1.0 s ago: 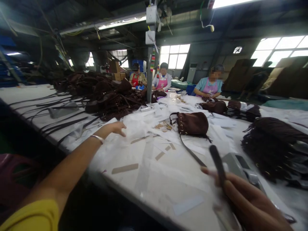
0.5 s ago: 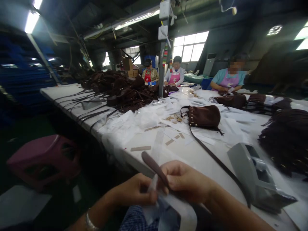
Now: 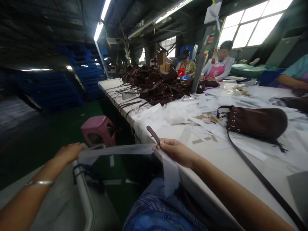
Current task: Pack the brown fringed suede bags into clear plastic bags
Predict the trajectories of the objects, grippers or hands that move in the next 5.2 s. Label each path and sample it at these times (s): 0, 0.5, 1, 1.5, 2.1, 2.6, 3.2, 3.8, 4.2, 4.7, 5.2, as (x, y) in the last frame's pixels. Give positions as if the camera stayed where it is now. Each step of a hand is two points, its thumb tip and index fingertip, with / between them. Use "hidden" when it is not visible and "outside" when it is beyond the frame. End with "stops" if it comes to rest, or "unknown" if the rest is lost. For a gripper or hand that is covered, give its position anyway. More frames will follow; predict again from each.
brown suede bag with long strap: (257, 123) (238, 123) (235, 123) (245, 123) (247, 123) (249, 123) (250, 123) (246, 124) (245, 125) (246, 127) (256, 125)
long clear plastic sleeve: (130, 150) (155, 158) (147, 163) (153, 159) (149, 155) (148, 155) (147, 152) (155, 158) (154, 158) (166, 175) (155, 176)
right hand: (160, 144)/(159, 150) (153, 137)/(152, 142) (151, 168)/(151, 163) (157, 167)/(157, 166) (166, 169)/(161, 173) (164, 177)/(162, 187) (163, 178)/(160, 180) (166, 173)/(167, 154) (167, 171)/(165, 157) (174, 177)/(169, 181) (183, 169)/(170, 158)

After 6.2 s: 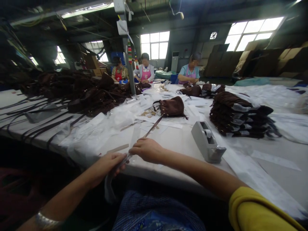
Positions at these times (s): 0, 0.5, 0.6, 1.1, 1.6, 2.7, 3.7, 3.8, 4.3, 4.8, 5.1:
brown suede bag with long strap: (172, 107) (173, 106) (173, 105) (172, 104) (172, 105) (169, 113) (172, 113) (172, 113) (171, 113) (170, 114) (169, 115)
long clear plastic sleeve: (109, 181) (115, 166) (119, 162) (124, 142) (126, 142) (138, 141) (133, 143) (136, 143) (136, 142) (136, 141) (125, 151)
left hand: (128, 155)/(126, 165) (131, 146)/(128, 157) (134, 141)/(134, 151) (140, 131)/(136, 140) (148, 127)/(143, 135) (140, 137)/(138, 148) (151, 129)/(147, 136) (147, 132)/(144, 141) (136, 143)/(133, 151) (134, 141)/(131, 148) (140, 137)/(137, 146)
right hand: (137, 153)/(132, 154) (148, 135)/(143, 134) (147, 133)/(142, 130) (147, 130)/(143, 129) (151, 129)/(149, 129) (155, 133)/(150, 127) (152, 134)/(149, 133) (155, 132)/(153, 133) (157, 133)/(154, 136) (161, 131)/(157, 131) (145, 141)/(140, 139)

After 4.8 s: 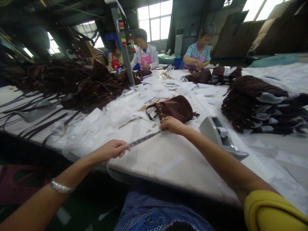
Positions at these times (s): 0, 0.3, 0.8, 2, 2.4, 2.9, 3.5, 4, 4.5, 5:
brown suede bag with long strap: (175, 110) (173, 112) (168, 117) (168, 115) (171, 114) stops
long clear plastic sleeve: (135, 143) (120, 160) (125, 162) (144, 155) (180, 156) (183, 143) (185, 156) (178, 158) (162, 158) (160, 158)
left hand: (131, 145)/(128, 153) (137, 143)/(134, 152) (122, 171)/(117, 180) (132, 162)/(131, 166) (127, 155)/(128, 158) (132, 148)/(138, 146) (130, 144)/(133, 147) (114, 137)/(119, 138) (124, 138)/(130, 139) (129, 139)/(132, 142)
right hand: (164, 130)/(160, 129) (144, 145)/(138, 142) (149, 155)/(136, 137) (154, 150)/(152, 151) (165, 147)/(166, 149) (145, 158)/(144, 157) (143, 163)/(140, 158) (142, 163)/(138, 156) (117, 128)/(114, 129) (131, 136)/(131, 137)

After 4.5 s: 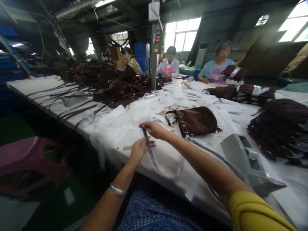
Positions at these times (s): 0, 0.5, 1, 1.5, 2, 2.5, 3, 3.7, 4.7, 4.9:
long clear plastic sleeve: (182, 164) (179, 164) (186, 174) (190, 177) (188, 182) (185, 188) (192, 210) (198, 211) (199, 216) (203, 210)
left hand: (149, 136)/(151, 138) (151, 138)/(152, 142) (151, 143)/(151, 139) (156, 141)/(156, 141) (154, 143)/(156, 141) (155, 146)/(156, 146) (161, 147)/(160, 146) (161, 147)/(160, 146) (168, 148)/(168, 148) (166, 146)/(166, 146)
right hand: (143, 126)/(139, 126) (153, 136)/(152, 137) (161, 145)/(159, 142) (162, 148)/(159, 148) (158, 145)/(159, 143) (161, 147)/(161, 147) (163, 145)/(159, 143) (164, 149)/(166, 149) (172, 158)/(169, 158) (167, 153)/(167, 153)

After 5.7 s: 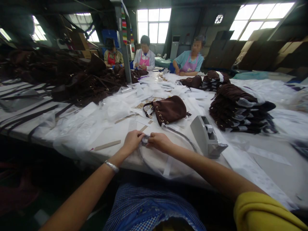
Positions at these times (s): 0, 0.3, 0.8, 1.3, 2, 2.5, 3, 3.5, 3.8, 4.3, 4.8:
long clear plastic sleeve: (176, 178) (171, 175) (162, 175) (158, 170) (153, 163) (149, 159) (143, 142) (142, 142) (143, 139) (145, 137) (148, 139)
left hand: (145, 134)/(146, 137) (144, 137)/(144, 136) (144, 134)/(143, 133) (144, 135)/(147, 131) (144, 135)/(147, 131) (140, 138)/(140, 136) (141, 135)/(142, 134) (142, 139)/(145, 135) (141, 139)/(142, 136) (142, 146)/(147, 138) (144, 146)/(148, 144)
right hand: (147, 144)/(149, 145) (144, 144)/(143, 143) (147, 140)/(148, 139) (151, 140)/(147, 141) (149, 143)/(143, 140) (140, 144)/(142, 142) (144, 146)/(147, 144) (149, 146)/(145, 146) (145, 146)/(148, 146) (148, 145)/(144, 144) (159, 140)/(158, 143)

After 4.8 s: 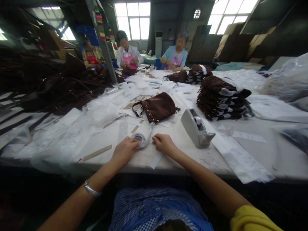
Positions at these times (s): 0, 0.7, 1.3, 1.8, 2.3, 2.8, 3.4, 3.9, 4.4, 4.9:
long clear plastic sleeve: (141, 139) (140, 136) (141, 137) (147, 134) (150, 132) (149, 133) (148, 136) (147, 134) stops
white paper strip: (157, 160) (160, 157) (166, 173) (161, 146) (158, 138) (150, 130) (144, 138) (147, 138) (142, 135) (141, 137)
left hand: (137, 147)/(141, 144) (140, 145)/(142, 141) (140, 146)/(141, 142) (146, 136)/(148, 136) (149, 137)/(150, 135) (149, 139)/(149, 135) (147, 141)/(146, 138) (145, 141)/(145, 137) (145, 142)/(145, 138) (143, 144)/(143, 141)
right hand: (152, 139)/(151, 142) (161, 147)/(156, 145) (167, 170)/(161, 165) (159, 148)/(156, 149) (150, 139)/(150, 141) (149, 139)/(145, 136) (149, 141)/(145, 140) (154, 141)/(149, 138) (148, 142)/(149, 141) (144, 142)/(147, 140)

